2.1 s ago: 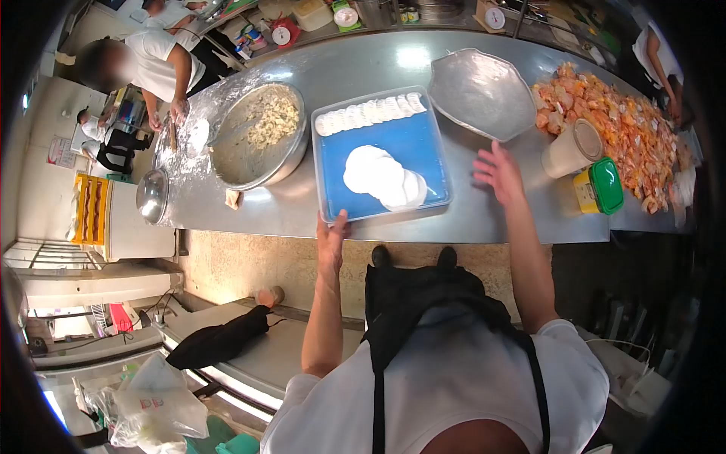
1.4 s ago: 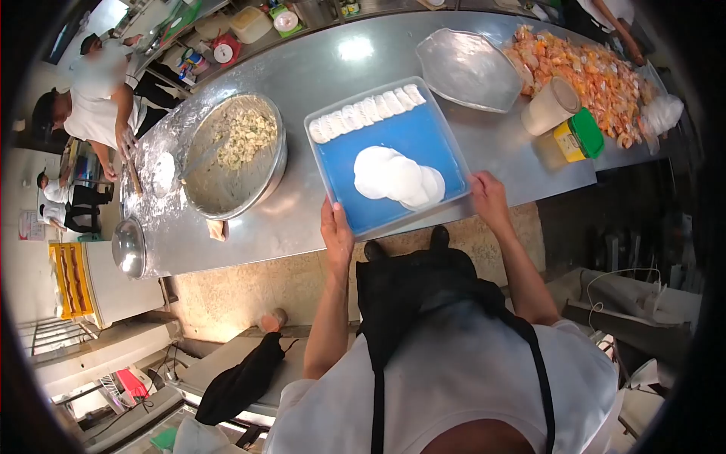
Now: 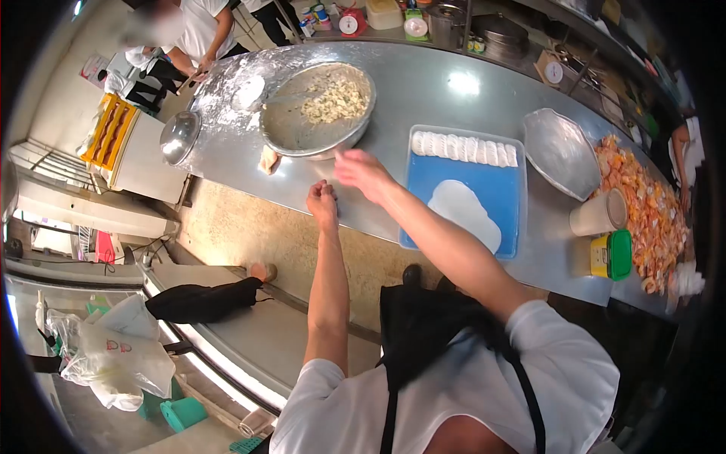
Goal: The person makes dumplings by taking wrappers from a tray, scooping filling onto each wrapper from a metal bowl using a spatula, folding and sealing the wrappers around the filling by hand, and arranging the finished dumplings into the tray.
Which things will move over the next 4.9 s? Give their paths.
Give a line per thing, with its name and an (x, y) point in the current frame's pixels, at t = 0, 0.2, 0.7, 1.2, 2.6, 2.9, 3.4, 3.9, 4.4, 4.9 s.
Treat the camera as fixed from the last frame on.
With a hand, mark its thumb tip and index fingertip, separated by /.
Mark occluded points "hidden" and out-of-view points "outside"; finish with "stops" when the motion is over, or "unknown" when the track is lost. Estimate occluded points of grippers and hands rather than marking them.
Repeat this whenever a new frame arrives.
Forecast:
large metal bowl of filling: (319, 110) (317, 104) (353, 105) (350, 106) (342, 146) (342, 146) (342, 146) (342, 146) (338, 149) (346, 151)
beige cloth: (269, 160) (269, 160) (283, 142) (348, 168) (393, 185) stops
round white dumpling wrapper: (453, 201) (453, 201) (453, 201) (453, 201) (453, 201) (453, 201) (490, 204) (470, 227) (374, 258) (371, 266)
left hand: (323, 183)/(324, 181) (303, 185)/(303, 183) (330, 155)/(323, 142) (374, 175)/(369, 161) (280, 227)/(293, 228) (408, 245)/(406, 257) (473, 208)/(469, 203) (449, 223)/(449, 203) (367, 257)/(365, 250) (361, 269)/(364, 259)
right hand: (338, 153)/(340, 160) (340, 98)/(338, 101) (401, 86)/(401, 90) (404, 96)/(404, 100) (414, 266)/(406, 266) (492, 284)/(489, 279) (529, 288)/(530, 264) (501, 234)/(496, 221) (379, 168)/(381, 173) (353, 198)/(345, 218)

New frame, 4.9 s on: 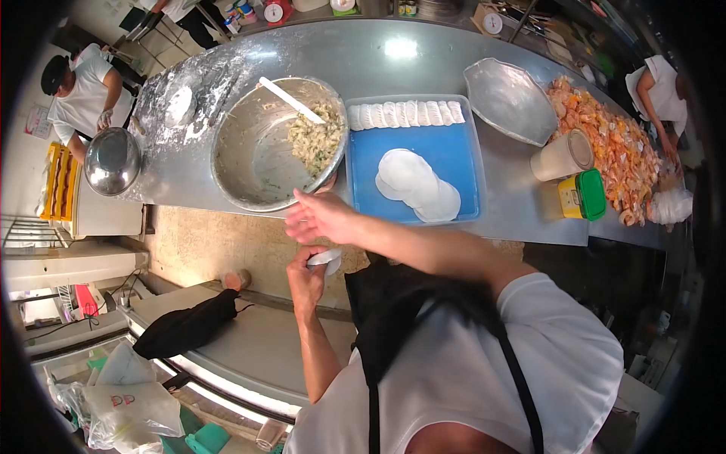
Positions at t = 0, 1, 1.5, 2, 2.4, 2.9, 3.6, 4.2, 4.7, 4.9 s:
flat metal spatula: (290, 100) (318, 114) hidden hidden hidden (298, 152) (338, 174) (359, 177) (369, 189) (347, 145)
round white dumpling wrapper: (326, 260) (334, 224) (305, 222) (315, 236) (296, 224) (269, 216) (305, 183) (316, 187) (332, 202) (319, 215)
left hand: (321, 261)/(322, 251) (323, 218)/(325, 207) (294, 216)/(298, 207) (305, 230)/(309, 222) (283, 219)/(289, 210) (251, 220)/(256, 204) (277, 184)/(296, 161) (284, 187)/(306, 168) (304, 190)/(331, 176) (293, 207)/(314, 190)
right hand: (294, 192)/(291, 213) (319, 93)/(323, 93) (327, 131)/(330, 131) (341, 130)/(339, 132) (332, 145)/(332, 148) (335, 137)/(328, 135) (390, 175)/(374, 165) (410, 177)/(393, 168) (418, 176)/(401, 166) (391, 131)/(382, 127)

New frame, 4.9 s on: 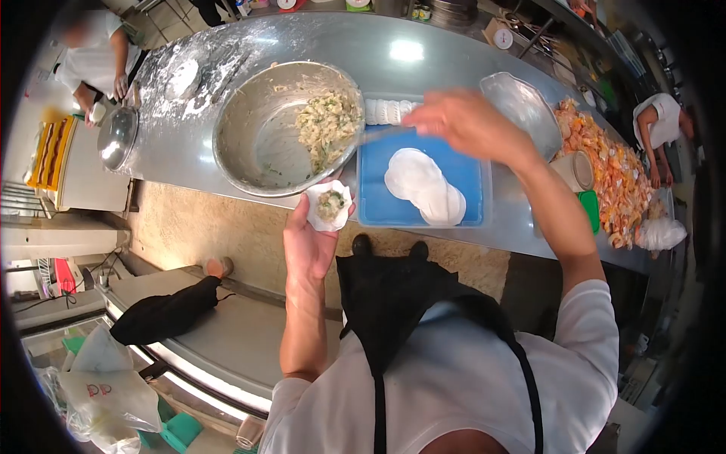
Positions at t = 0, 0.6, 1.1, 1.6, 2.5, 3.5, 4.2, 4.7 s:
flat metal spatula: (380, 134) (350, 102) (334, 120) (332, 127) (339, 173) hidden (332, 130) (327, 126)
round white dumpling wrapper: (328, 205) (261, 210) (262, 227) (281, 227) (304, 205) (297, 219) (285, 225) (294, 225)
left hand: (303, 194)/(328, 179) (240, 206)/(256, 192) (240, 219)/(259, 205) (258, 223)/(278, 208) (275, 195)/(300, 178) (270, 210)/(294, 194) (264, 218)/(286, 205) (273, 216)/(296, 205)
right hand: (421, 128)/(411, 123) (350, 130)/(353, 143) (380, 105)/(379, 109) (358, 116)/(365, 114) (387, 160)/(373, 152) (373, 105)/(376, 106) (362, 100)/(360, 103) (354, 101)/(356, 101)

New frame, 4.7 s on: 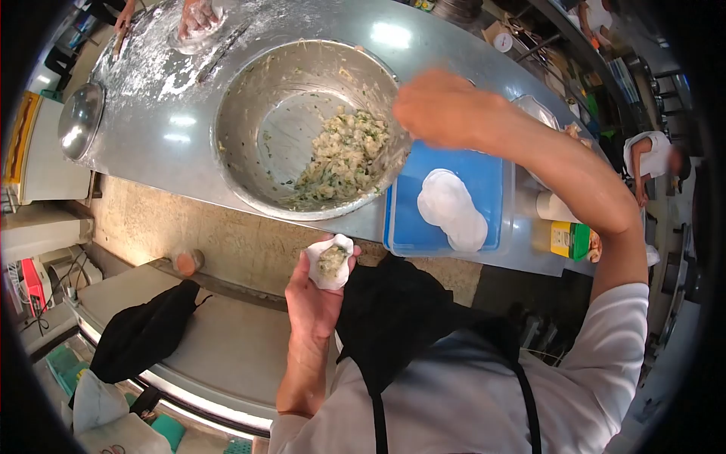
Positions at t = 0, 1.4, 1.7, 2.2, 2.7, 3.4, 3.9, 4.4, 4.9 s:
flat metal spatula: (395, 153) (403, 226) (418, 231) (413, 216) (404, 177) (391, 129) stops
round white dumpling wrapper: (330, 262) (362, 245) (378, 247) (365, 242) (347, 247) (474, 247) (519, 257) (533, 271) (531, 269)
left hand: (302, 251)/(330, 237) (327, 236)/(357, 213) (348, 238)/(376, 215) (330, 232)/(360, 208) (318, 248)/(338, 219) (447, 229)/(467, 218) (526, 273)/(506, 225) (546, 289)/(521, 241) (538, 290)/(525, 247)
right hand: (424, 124)/(426, 125) (457, 220)/(441, 208) (465, 225)/(451, 214) (470, 212)/(456, 202) (391, 148)/(388, 144) (487, 266)/(497, 260) (533, 266)/(540, 259) (535, 282)/(542, 267) (533, 278)/(541, 273)

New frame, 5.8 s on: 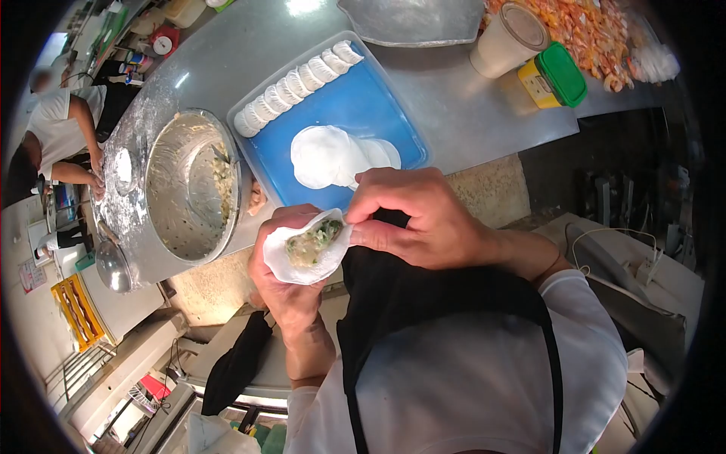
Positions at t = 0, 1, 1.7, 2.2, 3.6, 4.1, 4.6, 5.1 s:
round white dumpling wrapper: (307, 246) (312, 245) (310, 239) (317, 245) (320, 245) (326, 255) (330, 260) (334, 264)
left hand: (340, 264)/(306, 218) (328, 271)/(287, 214) (329, 260)/(291, 224) (335, 263)/(297, 233) (329, 260)/(294, 232) (328, 266)/(295, 236) (331, 269)/(301, 238) (328, 270)/(303, 240)

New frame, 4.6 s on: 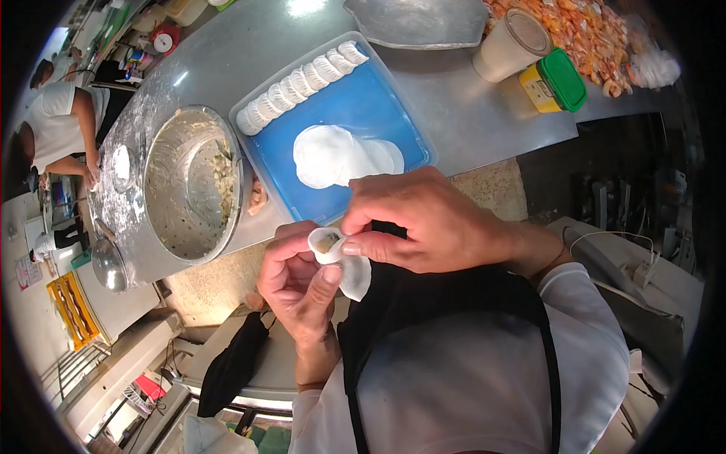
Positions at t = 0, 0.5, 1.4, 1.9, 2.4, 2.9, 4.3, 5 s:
round white dumpling wrapper: (340, 259) (344, 262) (349, 266) (344, 263) (335, 261) (332, 255) (359, 214) (358, 211)
left hand: (340, 268)/(310, 236) (337, 270)/(312, 238) (337, 263)/(318, 236) (325, 252)/(312, 234) (305, 246)/(302, 235) (299, 235)/(301, 225) (347, 220)/(334, 215) (356, 223)/(337, 197)
right hand: (353, 248)/(364, 231) (352, 248)/(366, 231) (353, 248)/(365, 236) (346, 247)/(351, 232) (335, 242)/(351, 225) (329, 230)/(337, 221) (363, 229)/(364, 213) (359, 225)/(352, 201)

